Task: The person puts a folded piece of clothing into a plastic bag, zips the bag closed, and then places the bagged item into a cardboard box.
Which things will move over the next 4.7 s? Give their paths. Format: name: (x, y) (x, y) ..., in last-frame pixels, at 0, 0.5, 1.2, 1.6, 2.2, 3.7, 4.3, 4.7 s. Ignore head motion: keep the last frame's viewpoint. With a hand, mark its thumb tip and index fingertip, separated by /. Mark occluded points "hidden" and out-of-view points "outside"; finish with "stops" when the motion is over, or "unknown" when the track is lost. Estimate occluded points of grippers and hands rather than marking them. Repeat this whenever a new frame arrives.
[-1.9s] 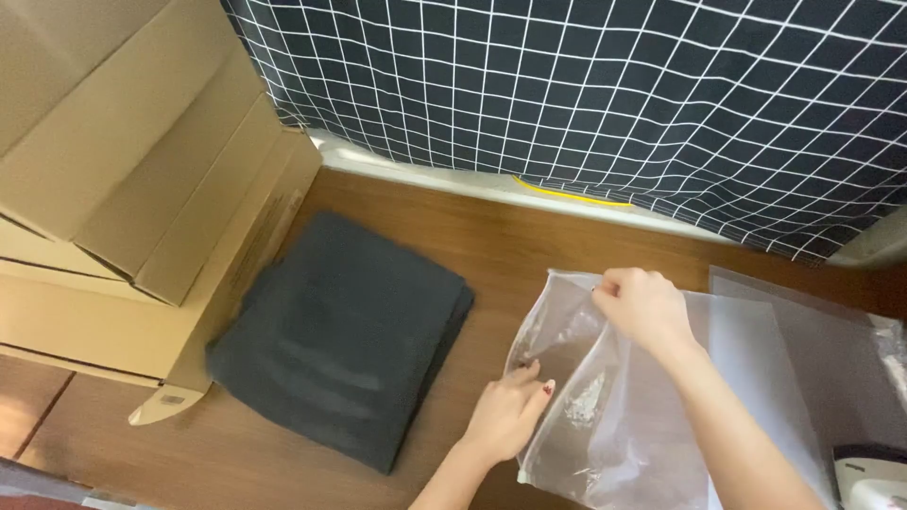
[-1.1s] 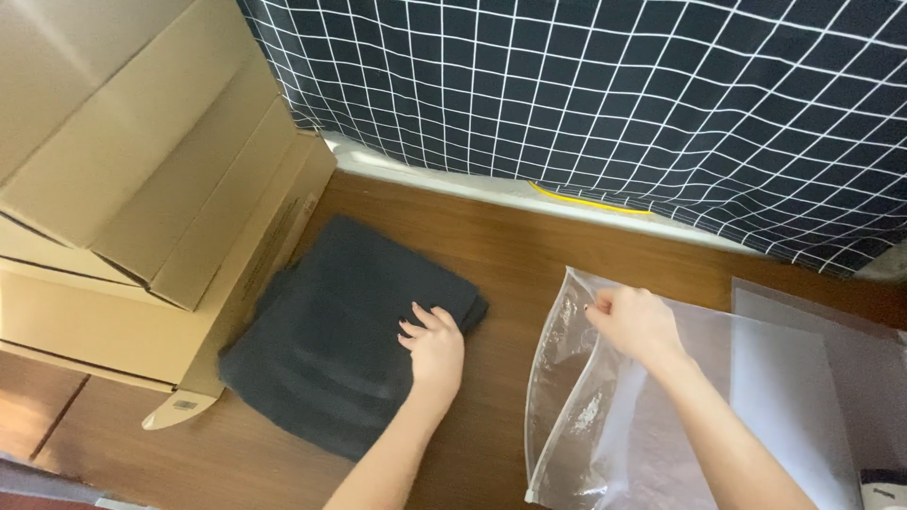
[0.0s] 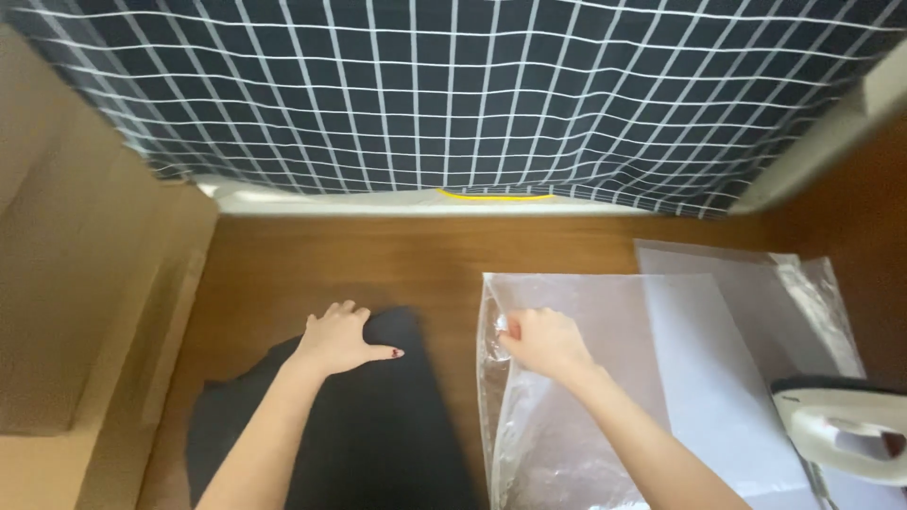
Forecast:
folded dark gray garment: (337, 432) (332, 418) (335, 415) (364, 407) (379, 397) (378, 433) (385, 431) (388, 432)
clear plastic zip bag: (624, 397) (621, 397) (605, 390) (606, 383) (598, 367) (606, 368) (599, 359) (599, 357)
left hand: (396, 352)/(368, 320) (402, 353)/(373, 313) (413, 363)/(395, 348) (454, 350)/(419, 334) (475, 339)/(442, 332) (462, 499)/(473, 467) (458, 469)/(475, 450) (472, 463)/(507, 443)
right hand: (502, 338)/(520, 345) (498, 345)/(518, 352) (493, 368)/(509, 381) (499, 361)/(507, 371) (499, 364)/(508, 375) (522, 495)/outside (521, 501)/outside (525, 495)/(556, 501)

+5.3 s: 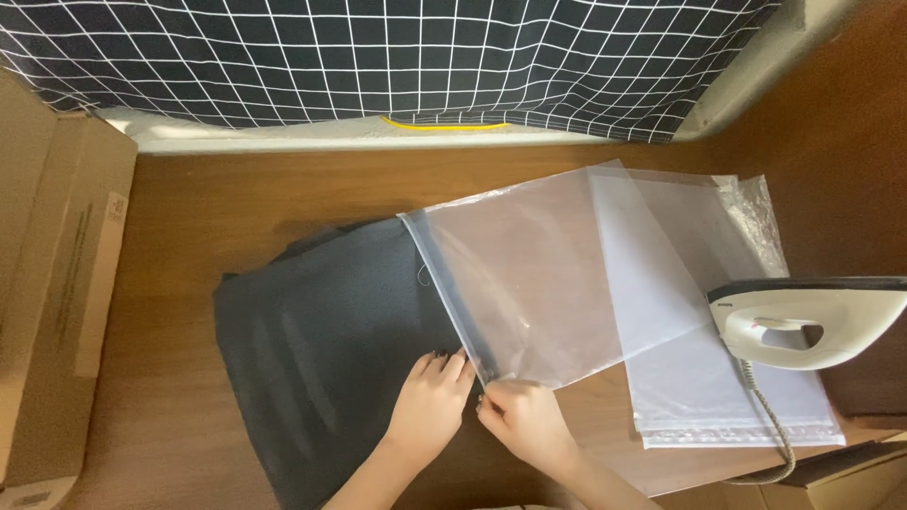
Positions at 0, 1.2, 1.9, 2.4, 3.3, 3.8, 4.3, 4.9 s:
folded dark gray garment: (346, 354) (361, 336) (444, 387) (443, 418) (444, 409) (440, 400) (454, 364) (480, 320)
clear plastic zip bag: (556, 273) (554, 269) (484, 216) (438, 230) (413, 275) (413, 272) (403, 257) (386, 239)
left hand: (451, 378)/(471, 361) (415, 210)/(391, 205) (362, 270)/(355, 286) (328, 341)/(309, 363) (325, 428)/(301, 447) (318, 424)/(300, 448) (354, 396)/(331, 421) (408, 378)/(404, 409)
right hand: (492, 399)/(511, 414) (490, 387)/(442, 422) (541, 322)/(540, 336) (549, 328)/(561, 352) (549, 359)/(557, 382) (560, 367)/(553, 391) (535, 329)/(558, 342) (424, 439)/(445, 348)

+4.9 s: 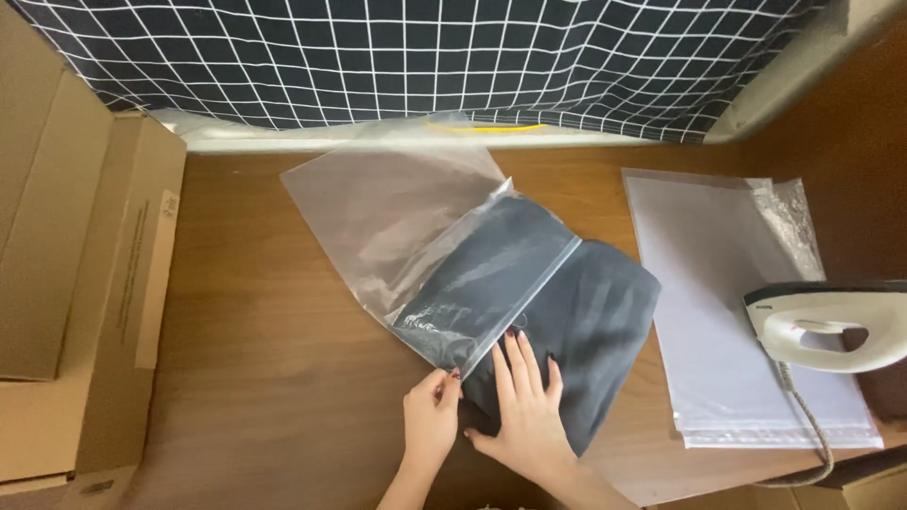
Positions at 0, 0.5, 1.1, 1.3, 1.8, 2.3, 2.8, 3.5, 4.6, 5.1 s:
folded dark gray garment: (527, 319) (526, 312) (509, 295) (504, 291) (494, 278) (477, 264) (478, 281) (470, 309) (443, 310) (449, 313)
clear plastic zip bag: (432, 238) (429, 237) (411, 234) (406, 232) (393, 231) (377, 232) (366, 247) (368, 253) (386, 243) (398, 246)
left hand: (454, 374)/(452, 404) (450, 380)/(447, 406) (448, 371)/(449, 399) (448, 368)/(448, 396) (453, 360)/(454, 388) (458, 358)/(446, 387) (454, 375)/(451, 401) (467, 260)/(480, 261) (513, 280)/(519, 278) (524, 289)/(516, 286)
right hand: (471, 434)/(495, 345) (491, 394)/(484, 332) (485, 370)/(472, 313) (484, 364)/(470, 308) (480, 340)/(461, 289) (456, 339)/(441, 278) (529, 316)/(516, 291) (557, 317)/(564, 305) (530, 294)/(556, 308) (533, 296)/(558, 315)

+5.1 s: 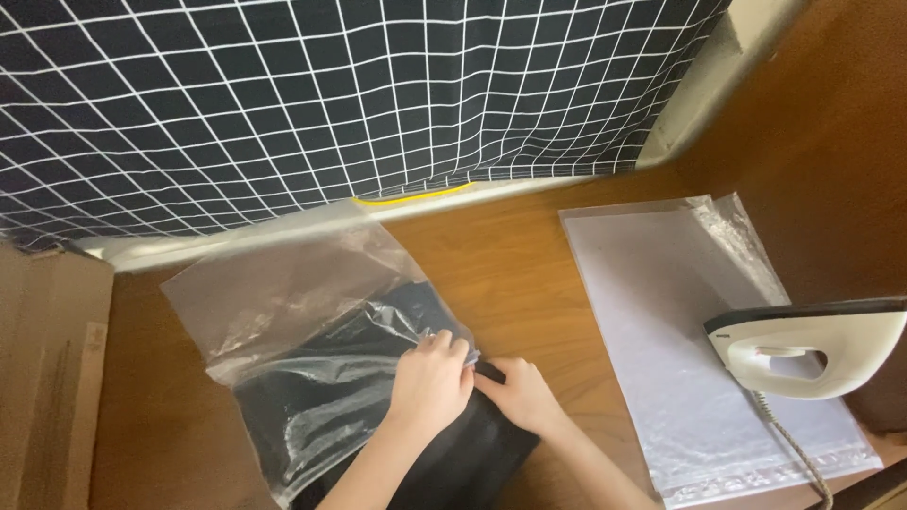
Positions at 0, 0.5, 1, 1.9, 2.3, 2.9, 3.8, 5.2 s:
folded dark gray garment: (385, 411) (367, 450) (357, 470) (345, 497) (351, 486) (374, 444) (387, 423) (499, 410)
clear plastic zip bag: (323, 347) (334, 335) (332, 352) (413, 366) (415, 363) (440, 344) (451, 336) (426, 338)
left hand: (465, 366)/(456, 364) (409, 506)/outside outside outside outside/(421, 507) (441, 508)/(440, 456) (457, 495)/(449, 453) (428, 486)/(416, 507)
right hand: (473, 374)/(501, 391) (470, 384)/(468, 405) (464, 411)/(481, 430) outside outside (472, 499)/outside (487, 489)/outside outside/(456, 472)

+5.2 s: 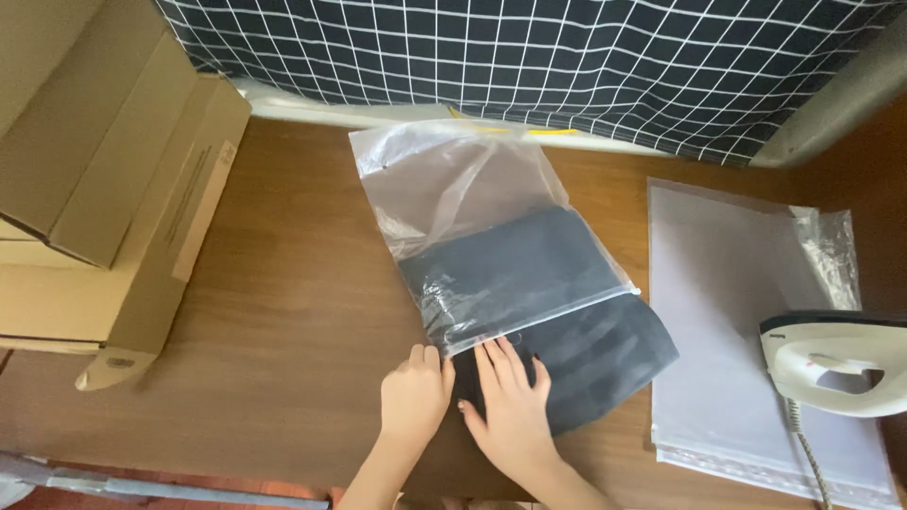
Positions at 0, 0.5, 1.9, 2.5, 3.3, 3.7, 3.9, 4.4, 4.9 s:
folded dark gray garment: (531, 315) (531, 321) (522, 287) (524, 281) (516, 261) (507, 247) (500, 240) (492, 228) (491, 233)
clear plastic zip bag: (486, 238) (487, 236) (484, 212) (486, 209) (459, 208) (451, 208) stops
left hand: (447, 359)/(432, 371) (437, 356)/(429, 366) (441, 325)/(433, 337) (446, 327)/(442, 331) (472, 342)/(468, 346) (478, 340)/(471, 345) (477, 339)/(472, 345) (473, 336)/(468, 344) (470, 343)/(466, 351)
right hand: (465, 404)/(478, 347) (446, 370)/(464, 315) (461, 317)/(461, 267) (466, 309)/(461, 260) (469, 277)/(448, 237) (466, 259)/(433, 221) (450, 259)/(426, 212) (415, 248)/(411, 200) (508, 352)/(481, 289)

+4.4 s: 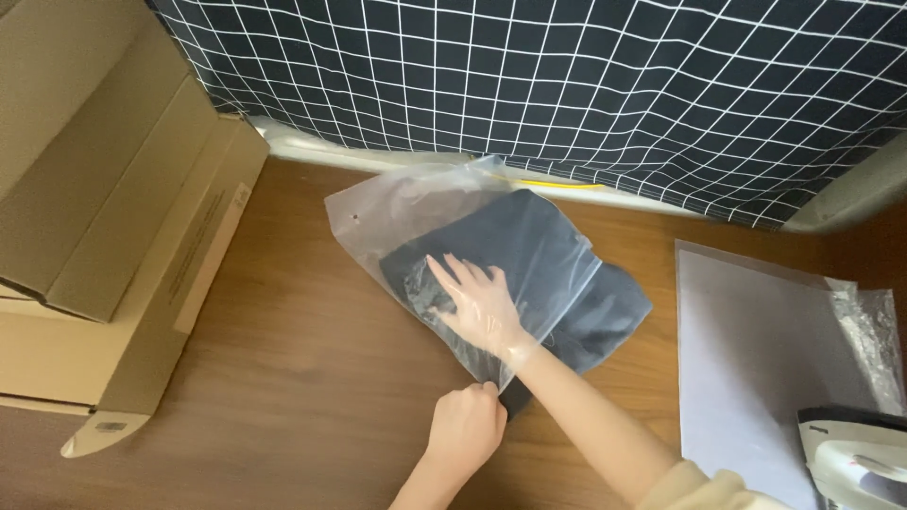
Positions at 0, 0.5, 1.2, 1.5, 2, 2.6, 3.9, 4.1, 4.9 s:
folded dark gray garment: (516, 293) (514, 298) (480, 274) (463, 264) (447, 329) (457, 333) (428, 365) (427, 363) (434, 330)
clear plastic zip bag: (462, 262) (464, 265) (448, 268) (441, 272) (439, 322) (448, 320) (430, 329) (430, 329) (438, 359)
left hand: (489, 405)/(483, 414) (484, 411)/(480, 420) (491, 419)/(486, 427) (485, 426)/(478, 432) (432, 480)/(415, 465) (527, 387)/(538, 393) (465, 445)/(467, 461) (467, 445)/(467, 459) (500, 444)/(483, 384)
right hand: (432, 308)/(431, 259) (528, 431)/(502, 362) (487, 348)/(461, 308) (462, 333)/(432, 293) (501, 470)/(498, 414) (559, 411)/(564, 427) (485, 447)/(482, 465) (487, 452)/(484, 471) outside

